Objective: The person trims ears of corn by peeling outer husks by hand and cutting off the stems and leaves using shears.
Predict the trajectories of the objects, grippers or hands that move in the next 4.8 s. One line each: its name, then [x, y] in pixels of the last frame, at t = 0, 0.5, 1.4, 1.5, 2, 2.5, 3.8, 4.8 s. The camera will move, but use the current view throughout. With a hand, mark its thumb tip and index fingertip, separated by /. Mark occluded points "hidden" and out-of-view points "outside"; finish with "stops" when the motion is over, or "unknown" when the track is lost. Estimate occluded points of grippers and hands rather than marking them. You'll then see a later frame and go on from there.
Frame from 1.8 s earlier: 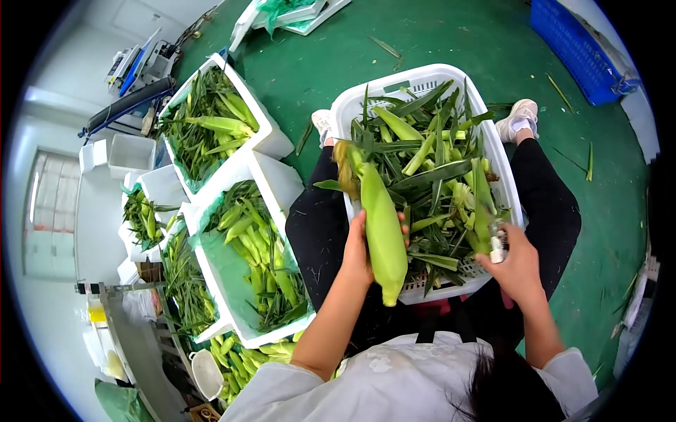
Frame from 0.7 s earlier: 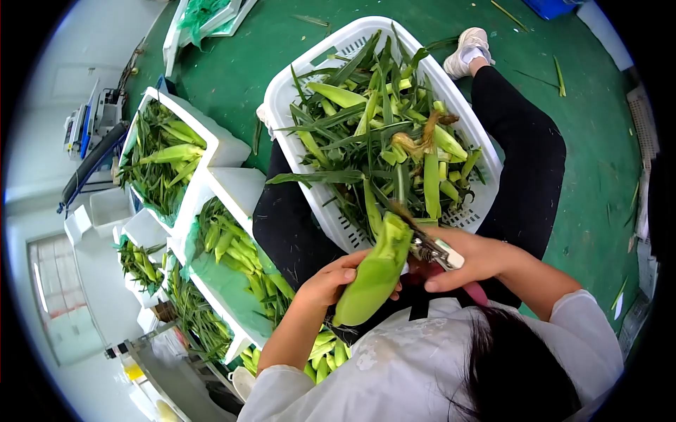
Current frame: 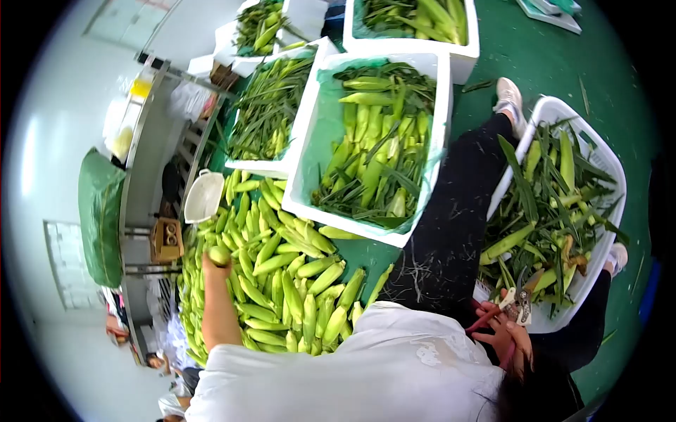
pruning shears with pink handles: [514, 306] [515, 304] [557, 288] [553, 294] [591, 295] [586, 310] [564, 313] [601, 303]
ear of corn: hidden hidden [530, 246] [533, 252] [572, 260] [586, 296] [535, 273] [563, 280]
left hand: [203, 249]/[217, 246] [371, 176]/[360, 185] [498, 279]/[508, 241] [505, 279]/[511, 245] [541, 278]/[560, 240] [588, 262]/[606, 284] [544, 277]/[533, 269] [535, 277]/[564, 250]
right hand: [510, 323]/[504, 292] [514, 314]/[509, 293] [547, 293]/[563, 269] [543, 303]/[553, 287] [588, 291]/[589, 279] [571, 323]/[587, 296] [551, 326]/[551, 310] [587, 304]/[583, 291]

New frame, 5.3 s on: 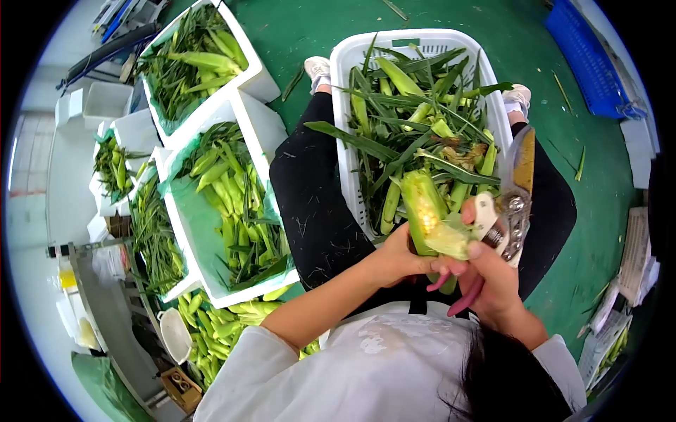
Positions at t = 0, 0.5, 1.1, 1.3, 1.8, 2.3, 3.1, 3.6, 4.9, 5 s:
pruning shears with pink handles: [504, 219] [403, 264] [425, 253] [417, 248] [444, 194] [485, 182] [513, 182] [438, 229] [459, 243] [486, 211]
ear of corn: [428, 216] [216, 358] hidden hidden hidden hidden hidden hidden hidden hidden
ear of corn: hidden hidden hidden [252, 228] [377, 183] [429, 180] [324, 140] [364, 200] [379, 170] [385, 179]
left hand: [444, 273]/[450, 234] [220, 358]/[228, 357] [272, 220]/[280, 227] [259, 226]/[267, 229] [360, 241]/[341, 194] [412, 239]/[399, 191] [356, 175]/[351, 131] [417, 193]/[352, 152] [347, 171]/[382, 154] [360, 178]/[387, 160]
right hand: [472, 243]/[464, 214] [408, 269]/[391, 260] [420, 282]/[408, 266] [413, 288]/[399, 261] [439, 217]/[440, 155] [471, 197]/[468, 199] [506, 188]/[505, 171] [432, 245]/[416, 225] [443, 269]/[438, 239] [458, 229]/[451, 215]

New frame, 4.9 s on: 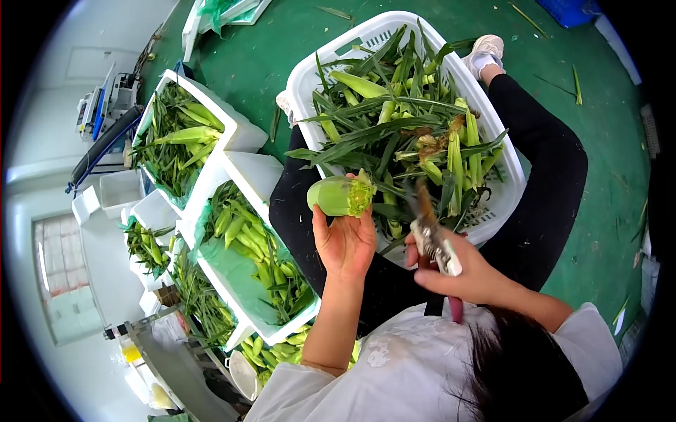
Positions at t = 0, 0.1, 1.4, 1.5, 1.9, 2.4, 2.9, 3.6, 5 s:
pruning shears with pink handles: [434, 243] [449, 203] [462, 192] [408, 283] [370, 276] [432, 250] [415, 251] [434, 243] [452, 198]
ear of corn: [340, 196] [348, 203] [406, 204] [369, 239] [263, 391] hidden hidden hidden hidden
bunch of loose corn leaves and husks: hidden hidden hidden hidden hidden [304, 247] [252, 287] [371, 162] [362, 95]
left hand: [310, 208]/[339, 179] [320, 213]/[347, 183] [361, 236]/[394, 249] [349, 248]/[396, 242] [259, 399]/[263, 393] [315, 249]/[301, 254] [244, 287]/[238, 278] [393, 174]/[344, 135] [382, 214]/[416, 210]
right hand: [420, 275]/[412, 245] [419, 234]/[413, 220] [436, 235]/[431, 209] [392, 300]/[380, 270] [367, 297]/[361, 274] [432, 268]/[421, 247] [415, 260]/[405, 252] [433, 252]/[420, 245] [443, 221]/[446, 164]

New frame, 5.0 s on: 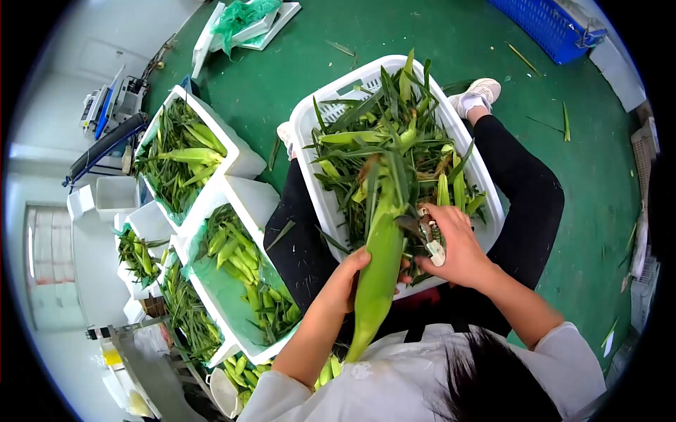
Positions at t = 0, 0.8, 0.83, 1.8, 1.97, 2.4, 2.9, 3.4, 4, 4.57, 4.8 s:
pruning shears with pink handles: [431, 237] [428, 245] [427, 240] [451, 264] [465, 224] [436, 268] [433, 268] [420, 263] [434, 211] [468, 222] [505, 204]
ear of corn: [379, 264] [367, 219] [371, 223] [390, 263] [384, 259] [354, 206] [351, 231] [335, 222] [379, 227] [336, 239] [350, 258]
long dark green corn leaf: hidden hidden hidden hidden hidden [311, 142] [282, 167] [247, 109] [426, 160] [405, 264] [348, 328]
left hand: [368, 250]/[398, 247] [372, 261]/[340, 226] [372, 263]/[342, 227] [387, 293]/[391, 251] [378, 268]/[394, 244] [360, 203]/[346, 177] [337, 250]/[335, 206] [302, 228]/[322, 196] [359, 220]/[378, 210] [361, 250]/[334, 215] [365, 255]/[332, 229]
right hand: [422, 258]/[427, 208] [419, 268]/[424, 225] [417, 263]/[423, 223] [435, 286]/[426, 262] [453, 246]/[442, 241] [435, 284]/[417, 274] [434, 283]/[413, 272] [409, 279]/[402, 277] [412, 222]/[411, 200] [475, 232]/[452, 203] [502, 234]/[477, 214]

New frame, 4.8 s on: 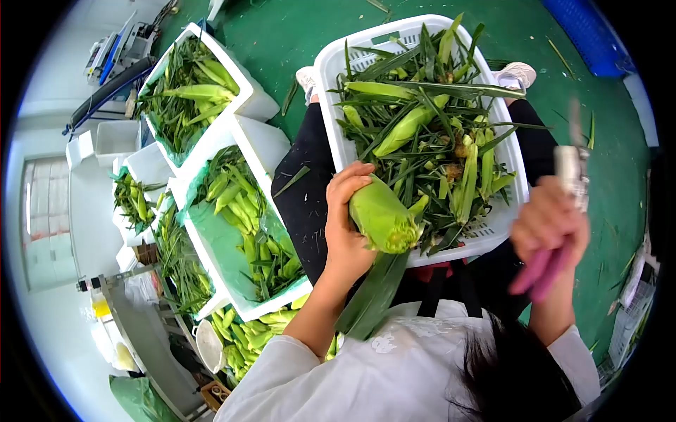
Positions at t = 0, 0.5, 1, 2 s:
pruning shears with pink handles: [570, 185] [476, 205] [506, 200] [499, 95]
ear of corn: [382, 214] [397, 203] [436, 220] hidden
long dark green corn leaf: [373, 295] [373, 295] [373, 295] [383, 18]
left hand: [398, 213]/[369, 177] [397, 213]/[403, 179] [443, 264]/[449, 204] [344, 156]/[351, 151]
right hand: [562, 216]/[541, 189] [452, 232]/[449, 210] [490, 233]/[473, 208] [477, 107]/[475, 99]

